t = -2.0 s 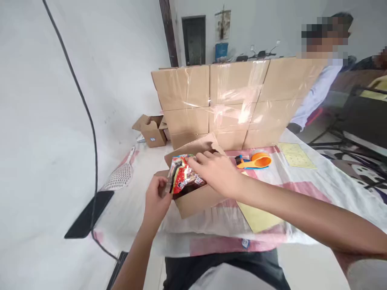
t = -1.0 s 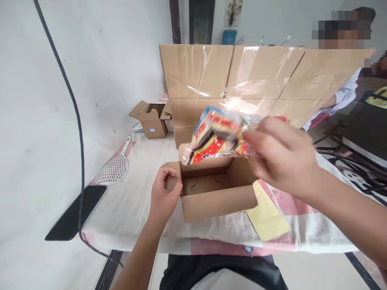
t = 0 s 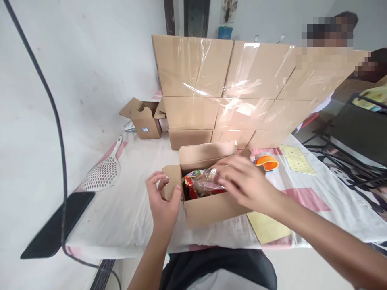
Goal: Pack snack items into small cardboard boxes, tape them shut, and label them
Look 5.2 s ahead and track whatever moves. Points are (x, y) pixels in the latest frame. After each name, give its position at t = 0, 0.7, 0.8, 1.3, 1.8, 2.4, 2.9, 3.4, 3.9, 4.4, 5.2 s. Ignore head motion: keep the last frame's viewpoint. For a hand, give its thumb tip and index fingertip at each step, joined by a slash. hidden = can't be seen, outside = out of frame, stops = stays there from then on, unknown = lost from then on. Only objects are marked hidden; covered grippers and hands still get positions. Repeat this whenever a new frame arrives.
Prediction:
small cardboard box: (209, 192) (217, 187) (220, 186) (221, 175) (229, 175) (218, 180) (216, 186) stops
red snack bag: (204, 183) (222, 171) (222, 171) (222, 171) hidden hidden hidden hidden hidden hidden hidden
orange and blue tape dispenser: (265, 164) (265, 164) (265, 164) (265, 164) (265, 164) (256, 162) (320, 179) (331, 184) (309, 189) (295, 184) (301, 183)
left hand: (177, 184)/(167, 178) (204, 241)/(203, 191) (205, 237)/(203, 194) (193, 174)/(178, 148) (235, 197)/(237, 166) (235, 188)/(231, 169) (313, 196)/(305, 189) (327, 207)/(320, 216) (312, 210)/(297, 222) (301, 202)/(296, 218) (284, 204)/(281, 217)
right hand: (225, 177)/(216, 169) (240, 195)/(233, 174) (248, 191)/(235, 174) (244, 173)/(241, 145) (252, 174)/(239, 161) (254, 163)/(254, 166) (327, 189)/(315, 189) (336, 191)/(330, 193) (331, 189)/(318, 199) (319, 174)/(318, 194) (328, 169)/(311, 180)

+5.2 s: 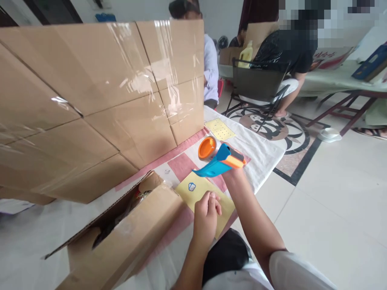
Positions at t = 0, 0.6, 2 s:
small cardboard box: (118, 240) (118, 240) (126, 216)
orange and blue tape dispenser: (219, 158) (197, 149) (197, 149)
left hand: (213, 188)/(218, 200) (203, 198)/(201, 184) (149, 224)/(127, 207)
right hand: (224, 138)/(222, 152) (202, 167)/(200, 167) (136, 195)/(143, 195)

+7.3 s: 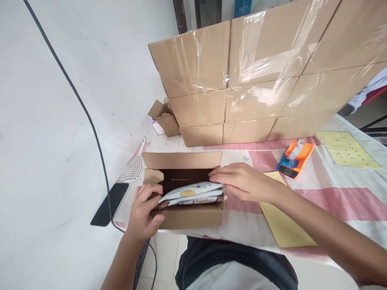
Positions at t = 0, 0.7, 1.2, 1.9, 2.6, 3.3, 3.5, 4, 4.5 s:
orange and blue tape dispenser: (295, 158) (295, 158) (295, 158) (295, 158) (295, 161) (305, 160) (306, 157) (323, 161) (341, 167)
small cardboard box: (184, 192) (188, 188) (205, 190) (227, 167) (222, 168) (227, 169) (227, 166) (221, 174) (221, 174)
white snack pouch: (190, 194) (195, 187) (195, 187) (195, 187) hidden hidden hidden hidden hidden
left hand: (163, 215)/(163, 210) (151, 188)/(152, 200) unknown
right hand: (225, 182)/(210, 184) (222, 189)/(218, 179) (243, 191)/(231, 167) (265, 176)/(259, 155) (300, 159)/(305, 154) (313, 157)/(309, 162) (317, 157)/(312, 164) (340, 166)/(329, 170) (366, 162)/(353, 174)

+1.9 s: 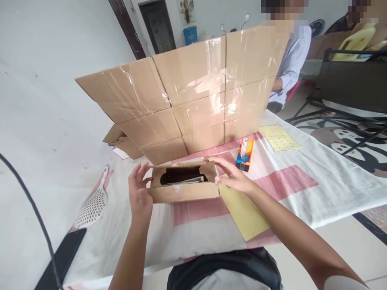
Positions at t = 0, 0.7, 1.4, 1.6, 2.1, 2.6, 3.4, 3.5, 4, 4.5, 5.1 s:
orange and blue tape dispenser: (245, 153) (245, 157) (248, 155) (247, 154) (255, 155) (267, 156) (274, 160) (279, 158) (251, 154) stops
left hand: (139, 188)/(141, 165) (175, 172)/(174, 156) (194, 193)/(190, 181) (194, 191)/(191, 183) (254, 172)/(250, 168) (264, 180)/(260, 185) (270, 191)/(269, 197) (271, 192)/(269, 197) (250, 194)/(249, 196) (226, 204)/(228, 196) (185, 195)/(181, 174)
right hand: (214, 180)/(207, 162) (247, 155)/(250, 150) (250, 152)/(251, 156) (251, 152)/(251, 158) (262, 157)/(259, 161) (277, 150)/(274, 160) (287, 143)/(284, 157) (292, 143)/(286, 155) (264, 162)/(261, 158) (229, 192)/(229, 197) (184, 165)/(188, 168)

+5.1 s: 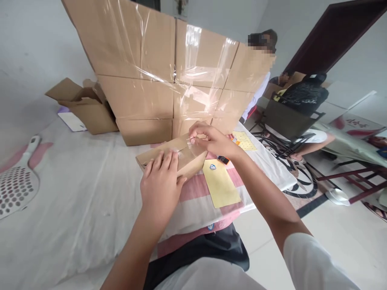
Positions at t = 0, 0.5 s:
small cardboard box: (174, 159) (166, 159)
right hand: (190, 140)/(192, 143) (184, 148)/(184, 149)

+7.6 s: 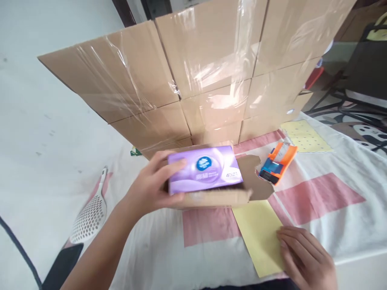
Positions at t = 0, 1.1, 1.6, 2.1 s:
small cardboard box: (215, 193) (214, 197) (227, 219) (218, 208)
purple tissue pack: (204, 168) (229, 202) stops
left hand: (173, 183)/(178, 162) (226, 205)/(214, 200) outside/(252, 286) (165, 261)/(167, 217)
right hand: (282, 243)/(277, 240) (280, 239)/(277, 240) (286, 238)/(281, 211) (265, 218)/(242, 194)

